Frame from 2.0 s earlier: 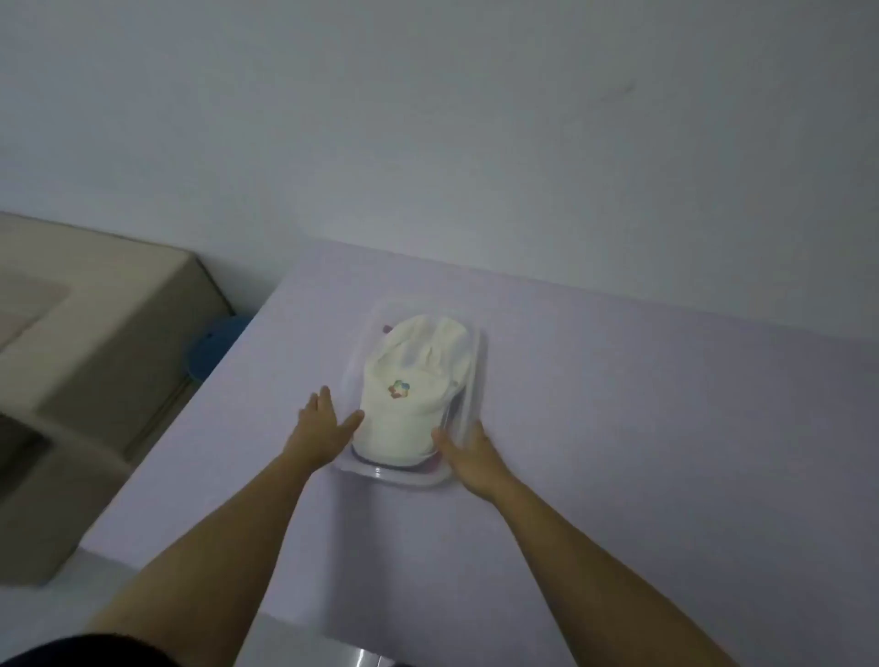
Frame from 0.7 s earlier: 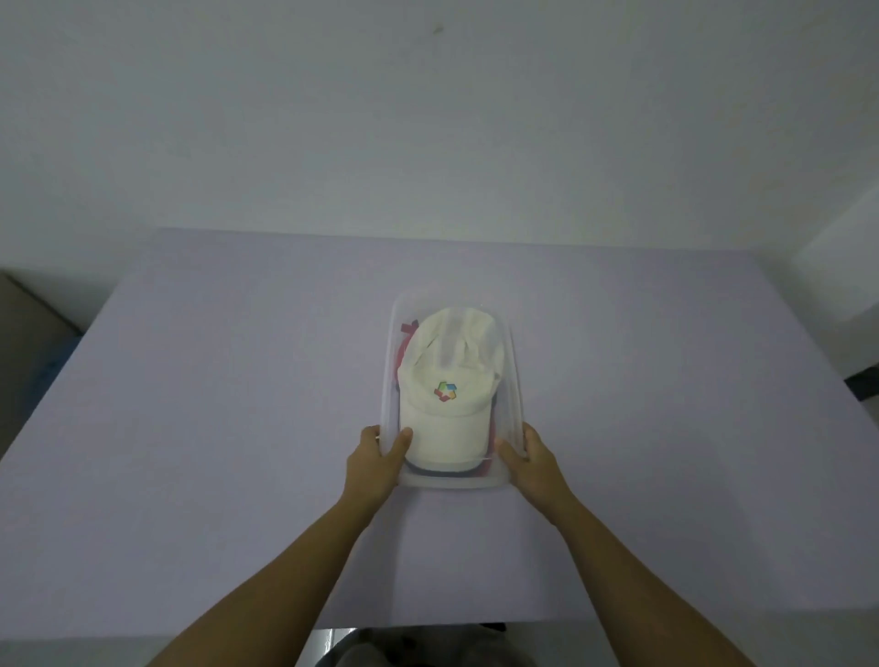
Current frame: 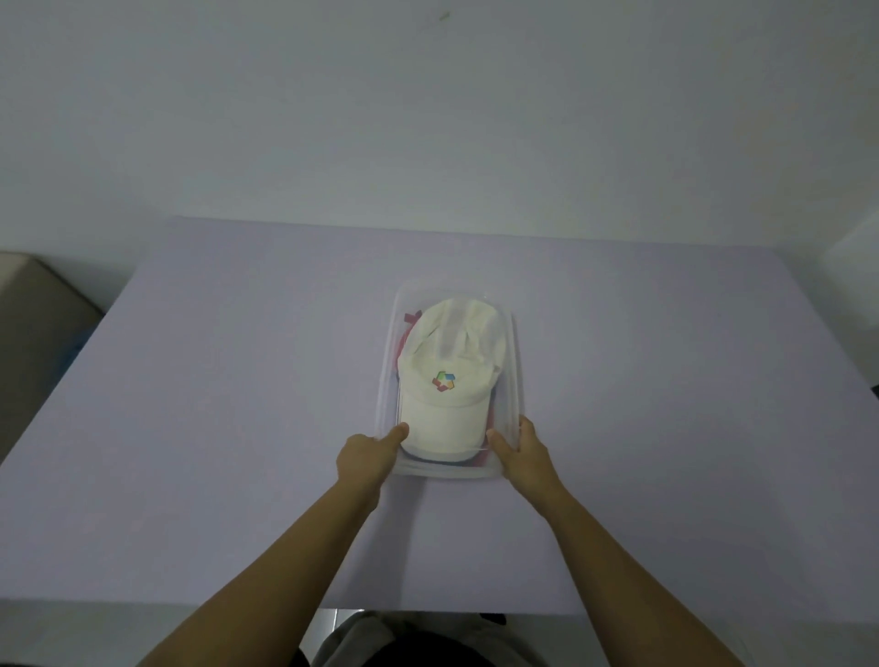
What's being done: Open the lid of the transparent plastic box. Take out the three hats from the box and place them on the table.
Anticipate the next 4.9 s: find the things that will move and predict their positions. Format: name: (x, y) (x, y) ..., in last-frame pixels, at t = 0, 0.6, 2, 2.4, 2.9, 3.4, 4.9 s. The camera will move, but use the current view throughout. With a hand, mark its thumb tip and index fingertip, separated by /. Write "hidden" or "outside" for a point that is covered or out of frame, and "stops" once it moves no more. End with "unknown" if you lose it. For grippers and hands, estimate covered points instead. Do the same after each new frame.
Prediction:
transparent plastic lid: (449, 380) (443, 358) (332, 382) stops
white cap with colorful logo: (448, 378) (448, 378) (448, 378) (444, 372) (443, 341) (576, 276) (560, 286)
red cap with black patch: (408, 333) (408, 333) (408, 333) (408, 333) (408, 333) (408, 333) (444, 363)
left hand: (402, 423)/(386, 448) (398, 409)/(372, 397) (318, 390)/(295, 368) (387, 384)/(375, 374) (383, 387)/(375, 376) (386, 383)/(376, 376) (387, 374)/(375, 371)
right hand: (488, 427)/(515, 414) (513, 430)/(518, 415) (468, 432)/(466, 375) (457, 461)/(437, 370) (472, 379)/(452, 326) (612, 350)/(591, 299) (474, 412)/(456, 353)

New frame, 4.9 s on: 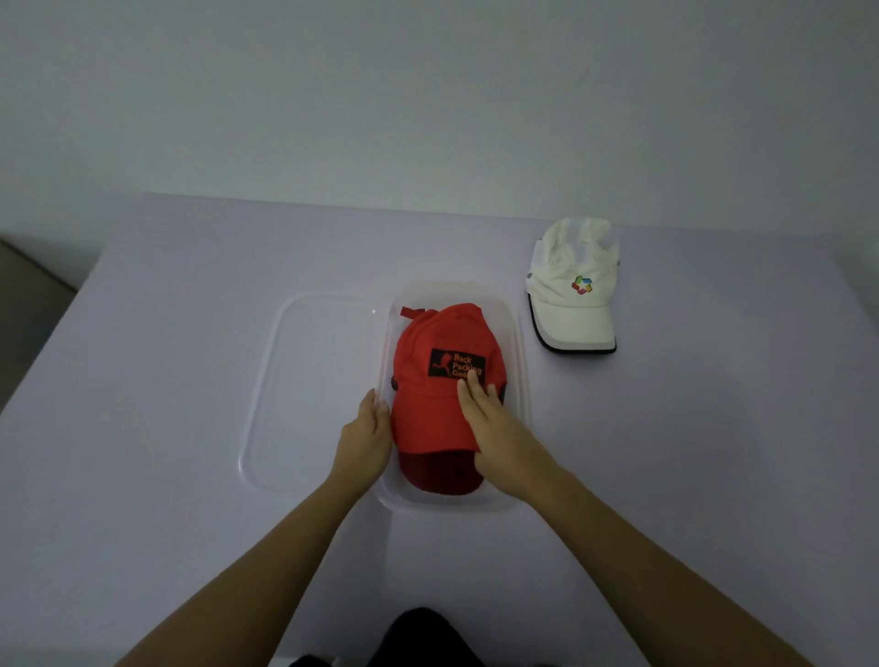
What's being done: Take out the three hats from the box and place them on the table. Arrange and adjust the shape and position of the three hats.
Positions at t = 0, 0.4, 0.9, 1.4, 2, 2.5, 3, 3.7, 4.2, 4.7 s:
red cap with black patch: (446, 377) (485, 332) (725, 422) (730, 414) (738, 407) stops
navy cap with maroon brim: (441, 470) (441, 470) (441, 470) (441, 470) (441, 470) (448, 405) (444, 387) (561, 343) (752, 398) (852, 391)
left hand: (381, 396)/(369, 386) (431, 303)/(463, 311) (669, 403)/(685, 419) (723, 442)/(706, 398) (599, 383)/(581, 334) (425, 449)/(415, 392) (442, 447)/(423, 379) (515, 371)/(536, 328) (701, 437)/(723, 378) (817, 430)/(850, 390)
right hand: (481, 442)/(461, 373) (542, 412)/(539, 347) (745, 511)/(802, 449) (798, 500)/(808, 437) (641, 427)/(633, 366) (477, 482)/(458, 396) (471, 443)/(464, 369) (600, 389)/(614, 346) (813, 425)/(819, 366) (876, 455)/outside

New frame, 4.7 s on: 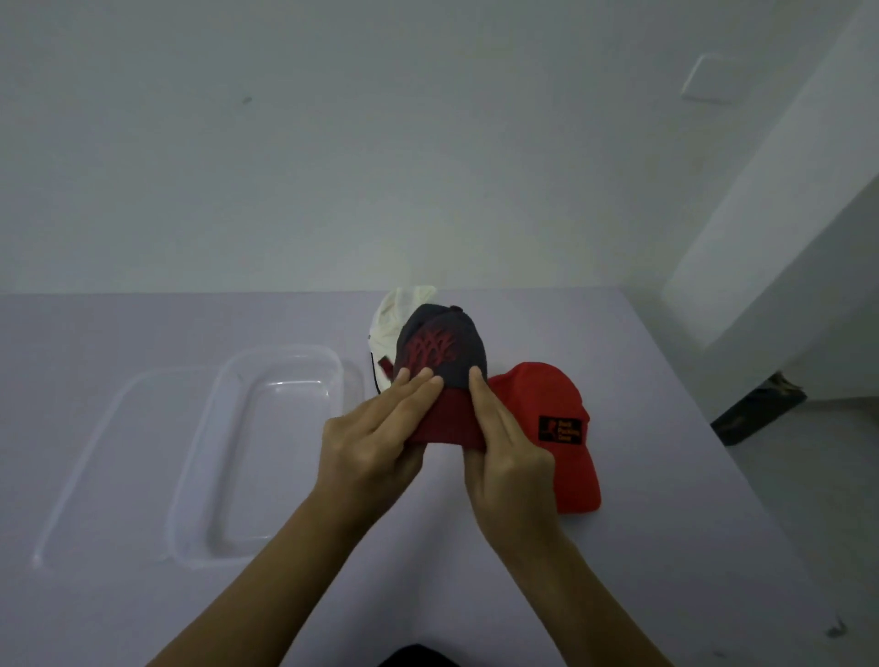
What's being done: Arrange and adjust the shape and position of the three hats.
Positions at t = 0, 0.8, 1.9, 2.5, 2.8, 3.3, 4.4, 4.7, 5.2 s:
navy cap with maroon brim: (441, 373) (445, 407) (438, 460) (440, 509) (436, 499) (432, 484) stops
left hand: (434, 406)/(428, 370) (404, 455)/(430, 391) (422, 359)/(443, 360) (407, 429)/(405, 461) (386, 424)/(386, 449) (392, 424)/(398, 443) (391, 456)/(374, 438) (386, 463)/(365, 445) (425, 569)/(400, 493)
right hand: (454, 415)/(474, 370) (494, 450)/(485, 392) (516, 434)/(508, 391) (457, 449)/(461, 446) (465, 430)/(463, 454) (453, 422)/(449, 430) (452, 459)/(460, 435) (453, 463)/(467, 438) (438, 556)/(463, 485)

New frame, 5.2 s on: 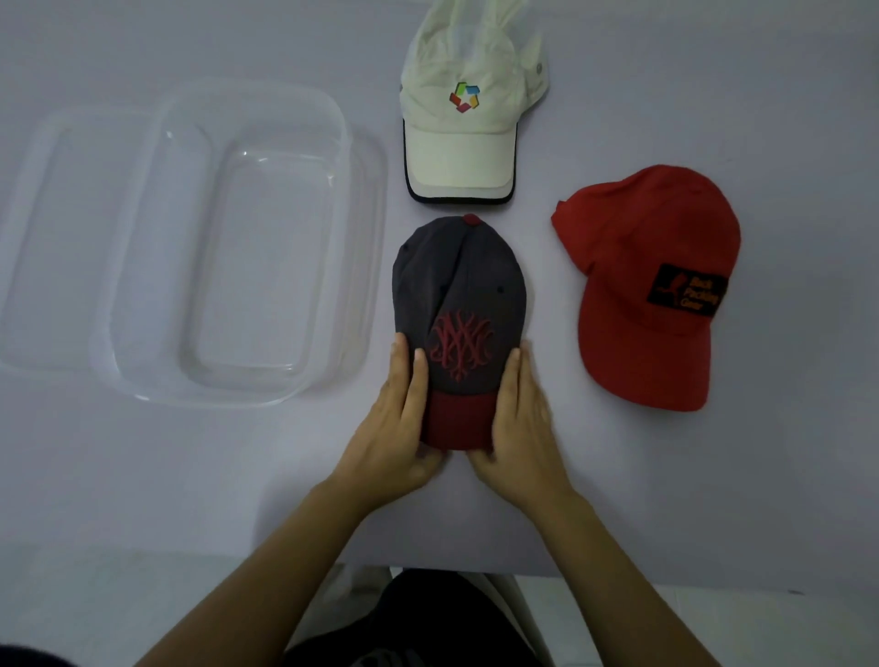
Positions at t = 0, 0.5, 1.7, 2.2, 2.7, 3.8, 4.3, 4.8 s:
red cap with black patch: (654, 281) (654, 281) (654, 281) (654, 281) (654, 281) (658, 312) (676, 302) (718, 320)
navy cap with maroon brim: (460, 330) (463, 331) (457, 334) (453, 330) (437, 322) stops
left hand: (444, 435)/(421, 344) (445, 429)/(424, 346) (384, 247)/(399, 268) (388, 233)/(408, 241) (578, 352)/(593, 274) (639, 386)/(627, 313) (660, 387)/(635, 298) (636, 302)/(600, 219)
right hand: (464, 424)/(514, 345) (470, 425)/(512, 351) (500, 239)/(494, 246) (516, 236)/(508, 227) (674, 409)/(720, 339) (667, 394)/(704, 349) (686, 382)/(732, 328) (715, 418)/(768, 357)

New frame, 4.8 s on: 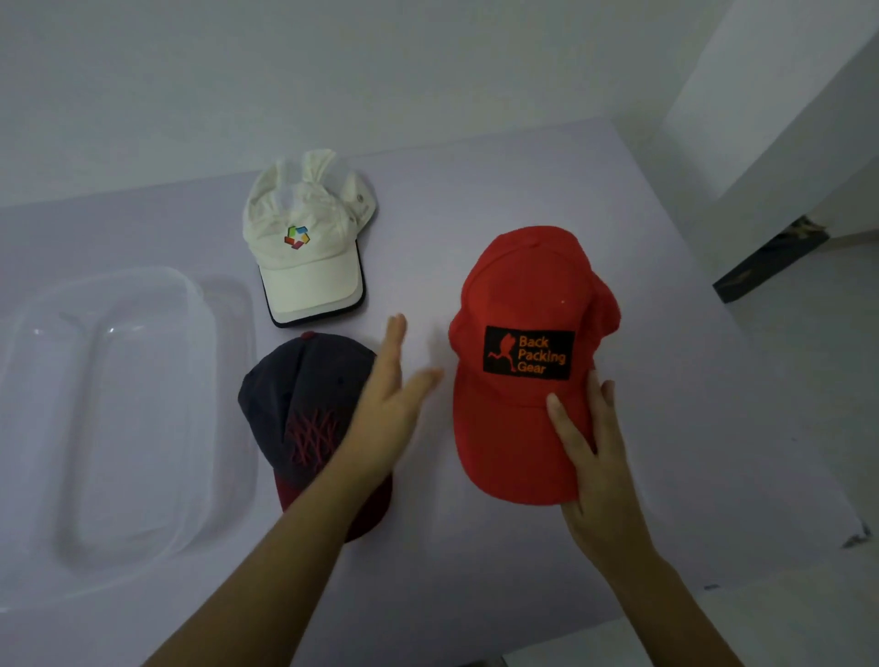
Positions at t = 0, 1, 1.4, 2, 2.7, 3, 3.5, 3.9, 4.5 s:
red cap with black patch: (527, 363) (496, 411) (494, 434) (487, 410) (491, 407) (486, 408) (481, 406) (480, 407) (489, 408)
left hand: (443, 372)/(401, 312) (468, 307)/(487, 309) (456, 340)/(452, 358) (427, 322)/(436, 341) (432, 308)/(442, 329) (446, 303)/(440, 340) (445, 296)/(460, 319) (442, 300)/(448, 334) (434, 312)/(435, 334)
right hand: (545, 450)/(549, 388) (514, 332)/(511, 319) (509, 342)/(514, 361) (522, 307)/(496, 325) (514, 298)/(514, 329) (512, 291)/(507, 324) (510, 292)/(507, 320) (503, 296)/(503, 324) (508, 295)/(512, 319)

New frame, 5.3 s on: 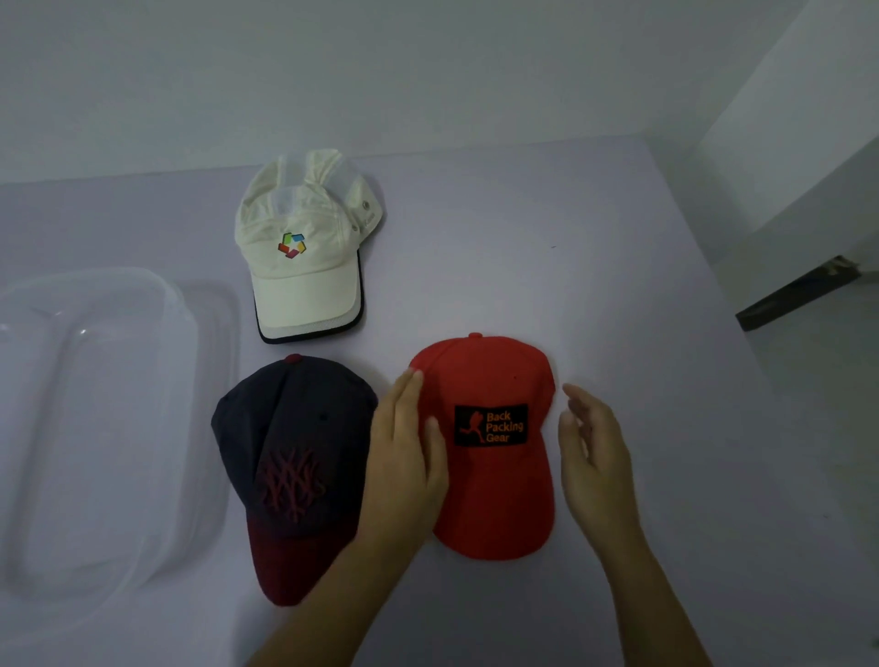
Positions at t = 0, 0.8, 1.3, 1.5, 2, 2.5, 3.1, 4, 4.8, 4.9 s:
white cap with colorful logo: (302, 246) (302, 246) (302, 246) (298, 248) (293, 235) (293, 212) (285, 200) (260, 230) (226, 268) (224, 274)
left hand: (434, 423)/(414, 373) (402, 401)/(344, 335) (235, 299)/(226, 258) (253, 328)/(251, 264) (277, 294)/(260, 232) (284, 262)/(223, 199) (240, 241)/(208, 184) (133, 114)/(167, 140) (88, 105)/(136, 133) (119, 116)/(141, 145)
right hand: (559, 419)/(560, 388) (474, 413)/(489, 356) (345, 317)/(353, 258) (328, 334)/(325, 266) (322, 299)/(319, 246) (305, 264)/(307, 187) (278, 262)/(304, 192) (273, 290)/(224, 198) (184, 125)/(200, 162) (172, 126)/(202, 173)

